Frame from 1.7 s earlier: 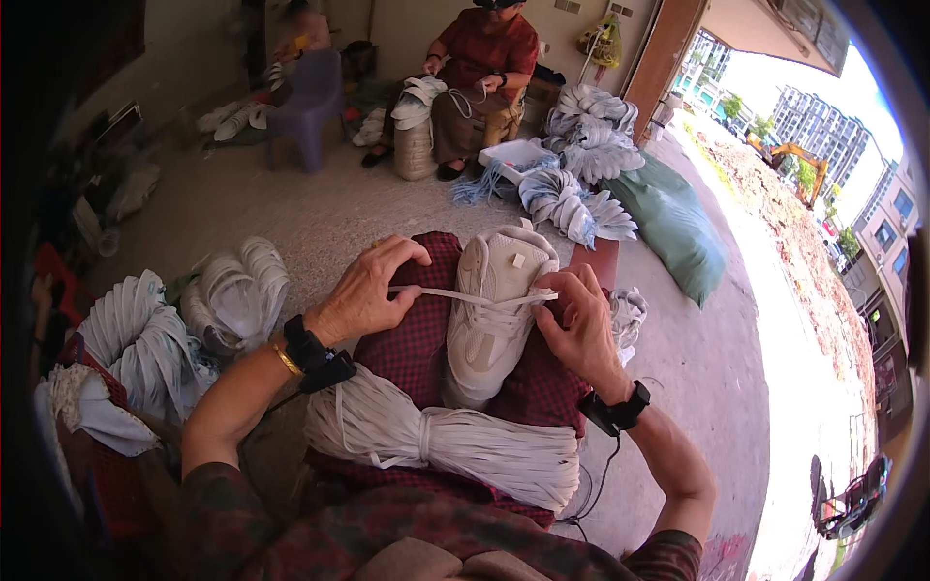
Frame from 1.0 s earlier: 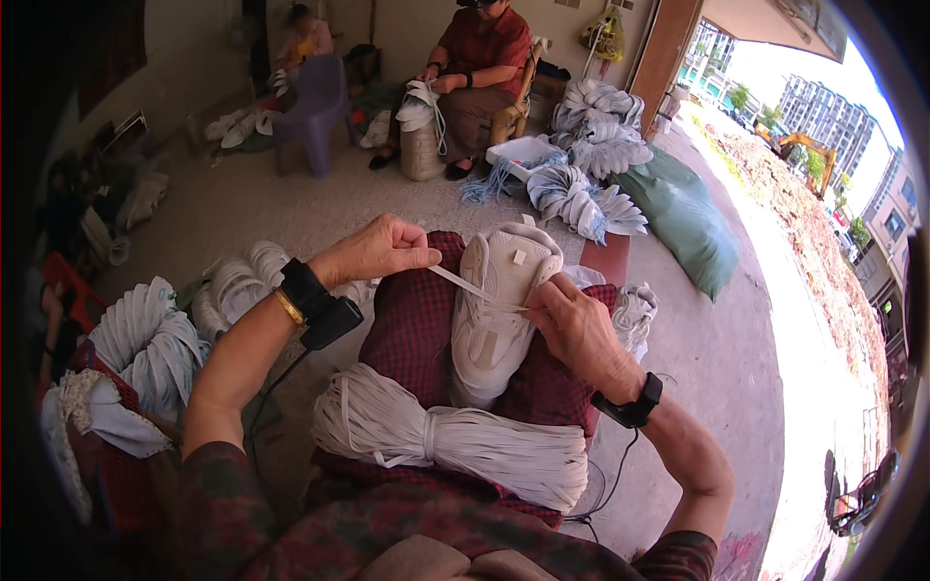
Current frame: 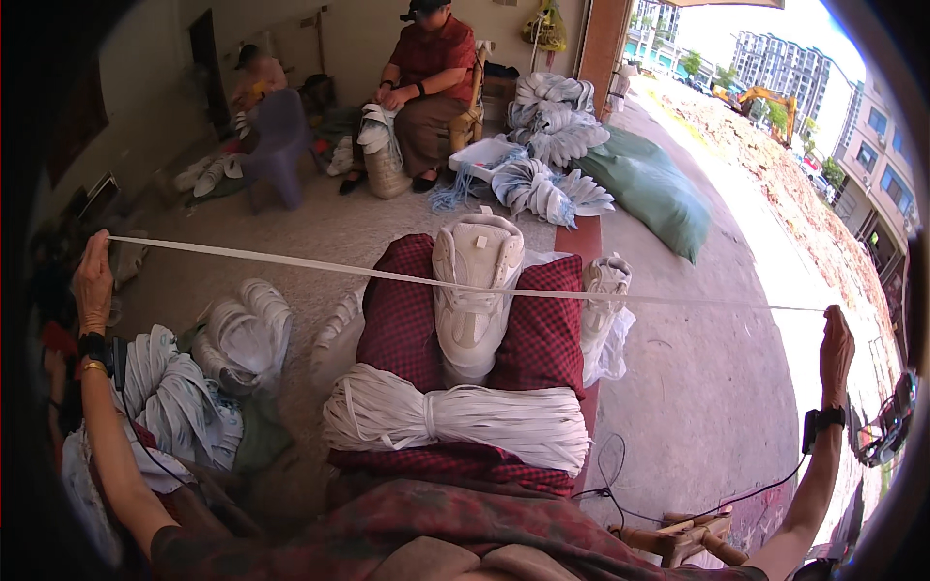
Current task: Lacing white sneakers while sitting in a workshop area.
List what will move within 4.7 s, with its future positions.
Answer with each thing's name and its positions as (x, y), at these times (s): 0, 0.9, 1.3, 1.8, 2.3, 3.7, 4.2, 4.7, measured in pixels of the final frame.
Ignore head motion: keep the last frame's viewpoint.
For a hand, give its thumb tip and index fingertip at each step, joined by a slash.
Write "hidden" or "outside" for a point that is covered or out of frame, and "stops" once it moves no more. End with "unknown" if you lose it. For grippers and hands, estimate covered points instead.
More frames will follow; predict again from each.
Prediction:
left hand: (104, 245)/(104, 230) (433, 270)/(437, 264) (436, 278)/(438, 275) (445, 285)/(441, 281) (448, 289)/(458, 268) (474, 271)/(475, 271) (491, 234)/(494, 256) (336, 183)/(354, 189)
right hand: (832, 318)/(829, 314) (518, 287)/(518, 286) (512, 292)/(519, 286) (510, 292)/(522, 291) (509, 289)/(497, 272) (512, 224)/(496, 240) (499, 234)/(482, 240) (611, 212)/(593, 231)

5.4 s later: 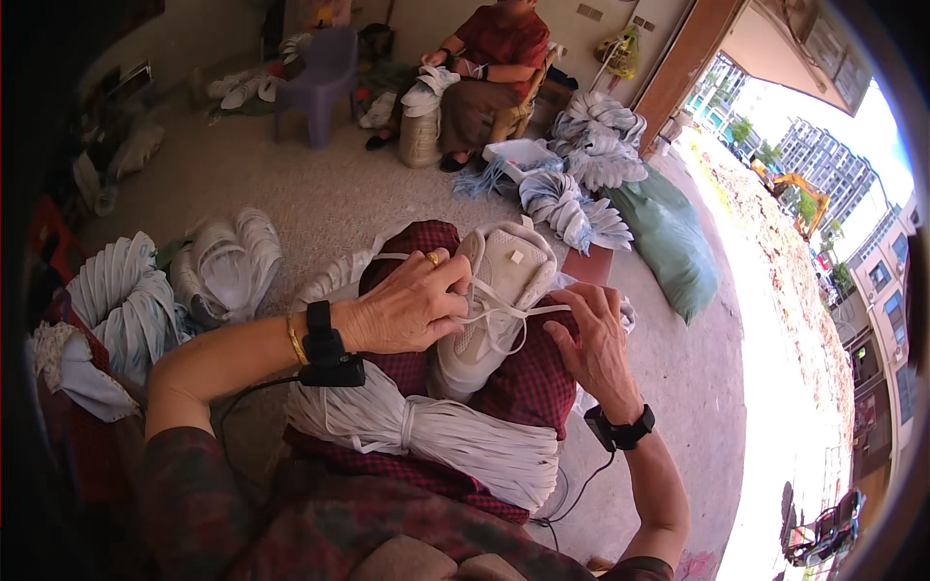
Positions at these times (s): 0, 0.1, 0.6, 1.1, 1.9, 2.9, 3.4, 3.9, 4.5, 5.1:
white shoelace: (503, 308) (506, 306) (504, 304) (507, 308) (502, 307) (516, 313) (504, 304) (477, 286) (489, 293) (496, 295)
left hand: (455, 328)/(455, 313) (472, 321)/(459, 307) (471, 321)/(444, 293) (478, 315)/(468, 286) (482, 315)/(481, 291) (490, 325)/(498, 313) (469, 274)/(467, 259) (391, 226)/(377, 232) (449, 277)/(448, 263) (442, 277)/(438, 264)
right hand: (562, 317)/(566, 304) (543, 319)/(546, 314) (546, 316)/(552, 300) (564, 307)/(570, 285) (562, 341)/(557, 324) (539, 323)/(534, 310) (553, 316)/(557, 301) (527, 315)/(528, 269) (536, 298)/(535, 286) (568, 314)/(574, 318)

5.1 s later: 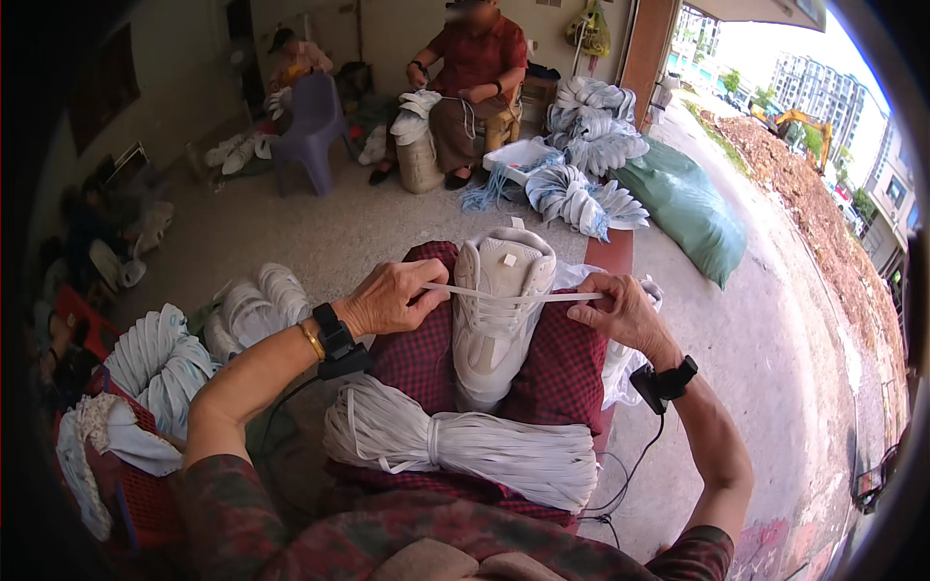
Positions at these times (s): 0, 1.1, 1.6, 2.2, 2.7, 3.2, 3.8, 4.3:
white shoelace: (500, 299) (508, 347) (491, 312) stops
left hand: (444, 293)/(437, 281) (99, 255)/(98, 235) (438, 278)/(447, 269) (459, 294)/(460, 287) (464, 288)/(459, 286) (464, 302)/(483, 282) (453, 294)/(456, 285) (447, 294)/(455, 289)
right hand: (577, 303)/(585, 306) (835, 362)/(837, 344) (537, 303)/(541, 302) (539, 309)/(538, 300) (535, 306)/(540, 294) (532, 312)/(528, 283) (545, 300)/(529, 297) (523, 258)/(528, 274)

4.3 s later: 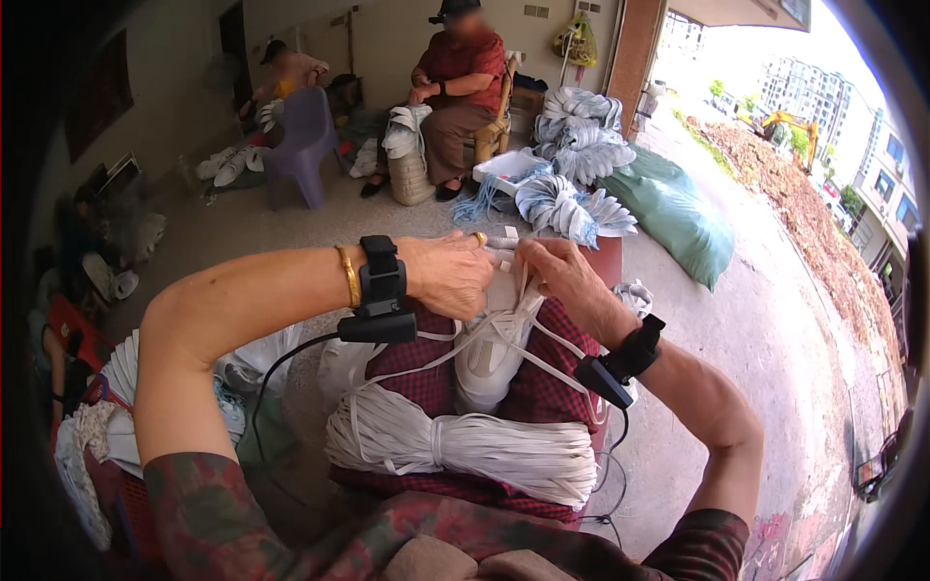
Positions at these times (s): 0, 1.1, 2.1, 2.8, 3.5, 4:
white shoelace: (487, 321) (500, 324) (505, 327) (501, 330) (494, 322) (490, 322)
left hand: (448, 302)/(455, 297) (448, 297)/(454, 300) (457, 316)/(459, 312) (457, 315)/(458, 312) (456, 324)/(458, 320) (448, 324)/(449, 322)
right hand: (521, 267)/(525, 282) (532, 304)/(531, 301) (537, 302)/(537, 296) (534, 304)/(535, 301) (488, 278)/(495, 289) (474, 280)/(475, 282)

